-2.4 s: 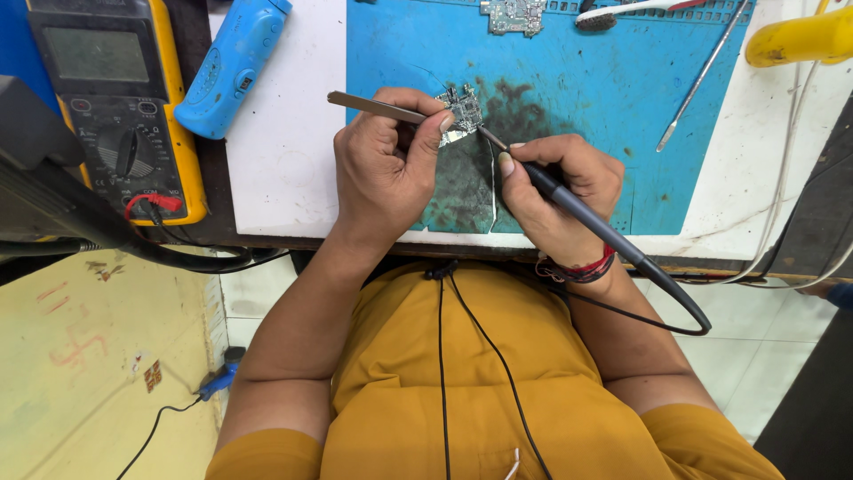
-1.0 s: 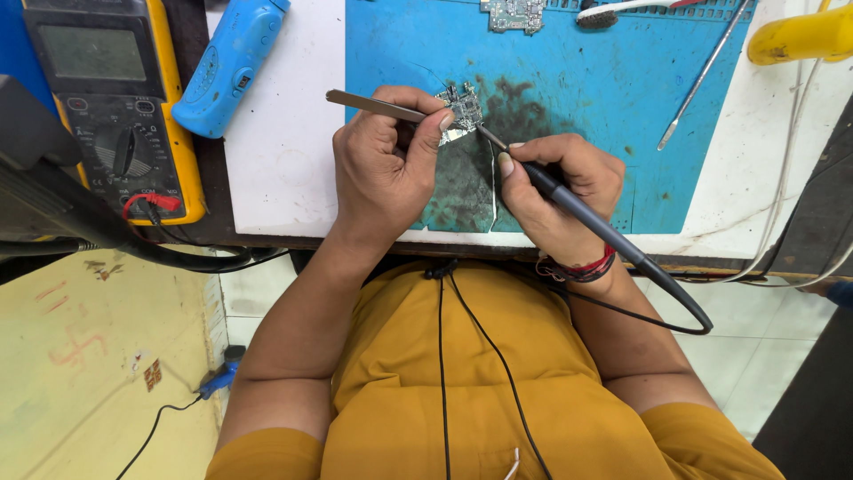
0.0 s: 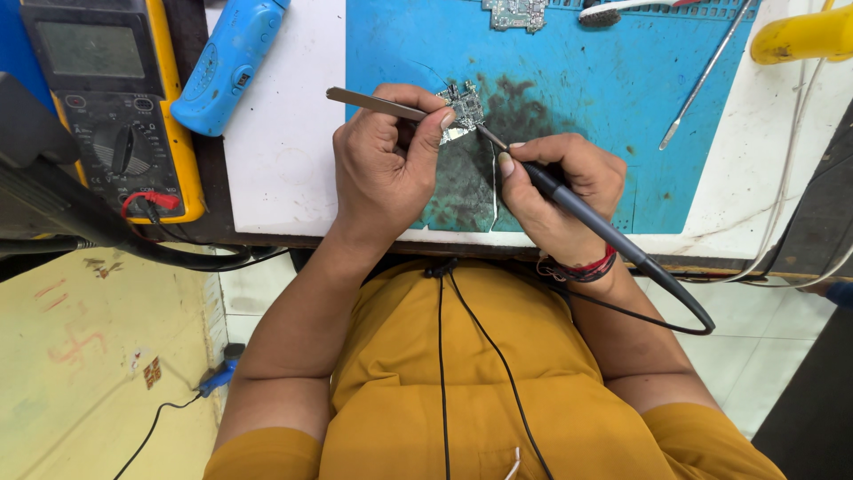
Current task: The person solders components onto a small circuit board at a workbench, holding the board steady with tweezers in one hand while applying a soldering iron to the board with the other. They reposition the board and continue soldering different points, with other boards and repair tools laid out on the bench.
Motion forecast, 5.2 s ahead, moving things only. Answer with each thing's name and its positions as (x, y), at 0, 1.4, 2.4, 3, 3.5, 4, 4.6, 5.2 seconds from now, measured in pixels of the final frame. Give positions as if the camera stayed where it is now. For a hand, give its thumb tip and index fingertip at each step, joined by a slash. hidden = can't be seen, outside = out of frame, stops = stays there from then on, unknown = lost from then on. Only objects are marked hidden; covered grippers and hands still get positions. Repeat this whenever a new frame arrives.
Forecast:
metal tweezers: (389, 107) (388, 108) (387, 107) (387, 107) (388, 107) (388, 107) (377, 128) (394, 126)
dark grey soldering iron: (577, 207) (573, 206) (575, 206) (575, 205) (577, 206) (577, 206) (530, 217) (509, 199)
small circuit board: (458, 111) (458, 111) (457, 111) (456, 111) (456, 111) (458, 111) (455, 123) (449, 140)
left hand: (449, 110)/(441, 111) (448, 110)/(439, 111) (448, 110)/(439, 111) (446, 111)/(438, 111) (446, 111)/(438, 111) (447, 110)/(439, 111) (436, 119)/(425, 111) (442, 132)/(436, 126)
right hand: (508, 158)/(519, 153) (503, 159)/(515, 154) (507, 157)/(518, 152) (507, 155)/(518, 153) (510, 155)/(521, 152) (509, 155)/(523, 152) (495, 159)/(498, 133) (491, 157)/(481, 111)

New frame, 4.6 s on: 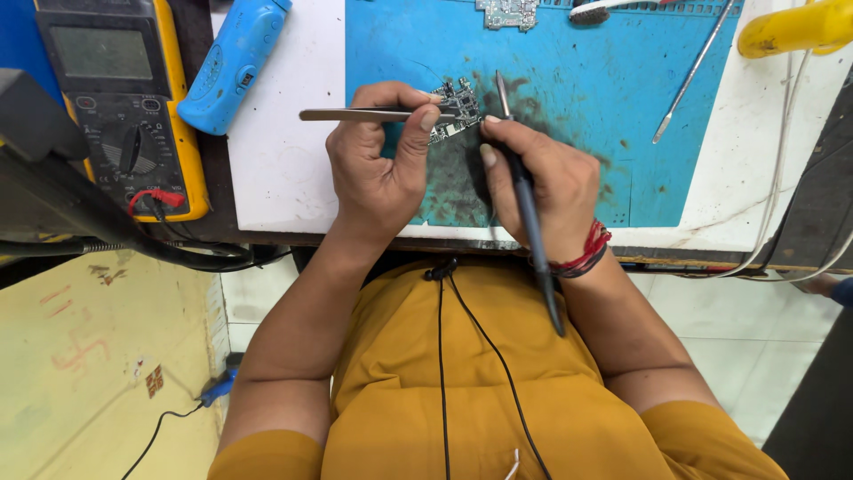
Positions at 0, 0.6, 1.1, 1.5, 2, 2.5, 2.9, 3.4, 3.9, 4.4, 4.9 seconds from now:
metal tweezers: (376, 116) (392, 115) (370, 78) (384, 74) stops
dark grey soldering iron: (526, 203) (506, 185) (565, 177) (565, 179) (559, 176) (557, 176) (561, 179) (562, 180) stops
small circuit board: (452, 111) (447, 128) stops
left hand: (433, 106)/(422, 99) (439, 120)/(433, 114) (429, 74)/(420, 67) (437, 69)/(428, 71) stops
right hand: (491, 147)/(494, 121) (488, 145)/(477, 97) (515, 124)/(525, 102) (501, 126)/(517, 123) (497, 126)/(512, 120) (495, 127)/(509, 121) (498, 130)/(511, 124) (498, 129)/(511, 126) stops

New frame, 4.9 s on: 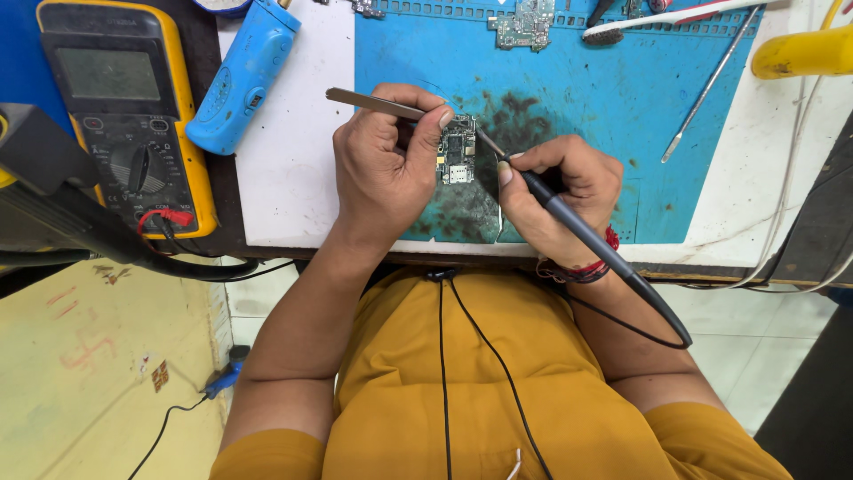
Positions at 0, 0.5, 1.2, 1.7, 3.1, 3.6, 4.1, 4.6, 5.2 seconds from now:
metal tweezers: (393, 108) (385, 113) hidden hidden (365, 120) (392, 116) stops
dark grey soldering iron: (570, 220) (553, 209) (551, 222) (551, 224) (613, 200) (590, 198) (589, 198) (582, 198) (580, 202)
left hand: (447, 107)/(439, 110) (443, 110)/(433, 104) outside/(174, 67) outside/(190, 59) (419, 113)/(412, 108) (443, 110)/(435, 107) (444, 110)/(437, 110) stops
right hand: (506, 167)/(521, 164) (507, 155)/(515, 131) (495, 171)/(511, 140) (494, 172)/(509, 142) (559, 156)/(554, 148) (531, 154)/(533, 146) (528, 153)/(531, 148) (519, 153)/(522, 150) (520, 157)/(523, 154)

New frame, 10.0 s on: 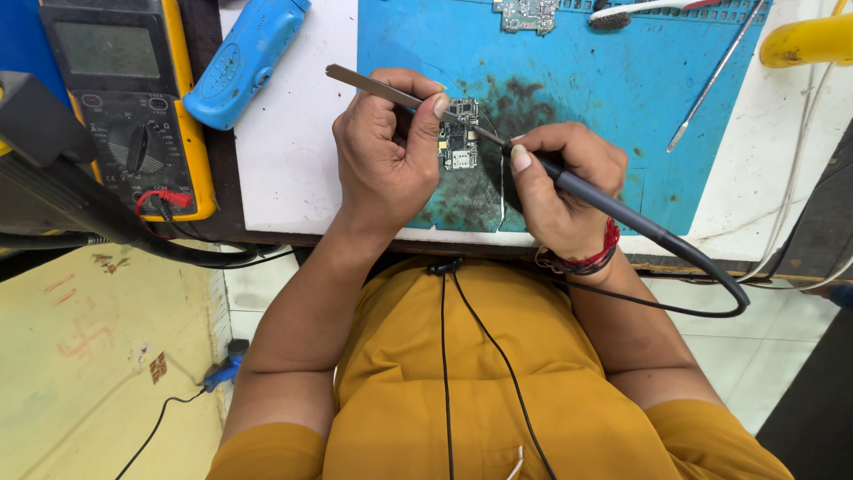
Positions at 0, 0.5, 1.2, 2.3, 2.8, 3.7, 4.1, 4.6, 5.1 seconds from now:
metal tweezers: (395, 95) (395, 96) (394, 95) (390, 93) (390, 93) (392, 156) (373, 170) (383, 109) (403, 108)
dark grey soldering iron: (585, 192) (584, 192) (580, 194) (577, 196) (576, 195) (569, 186) (583, 184) (594, 196) (588, 193)
left hand: (442, 93)/(434, 94) (443, 93)/(436, 96) (443, 93)/(435, 96) (438, 91)/(430, 91) (439, 91)/(431, 91) (422, 153)/(399, 136) (427, 153)/(415, 122) (448, 108)/(437, 107) (455, 107)/(445, 108)
right hand: (523, 148)/(527, 148) (522, 147)/(526, 146) (518, 149)/(523, 143) (517, 150)/(519, 145) (515, 152)/(517, 146) (517, 139)/(543, 122) (526, 146)/(540, 122) (529, 152)/(530, 156) (523, 150)/(526, 152)

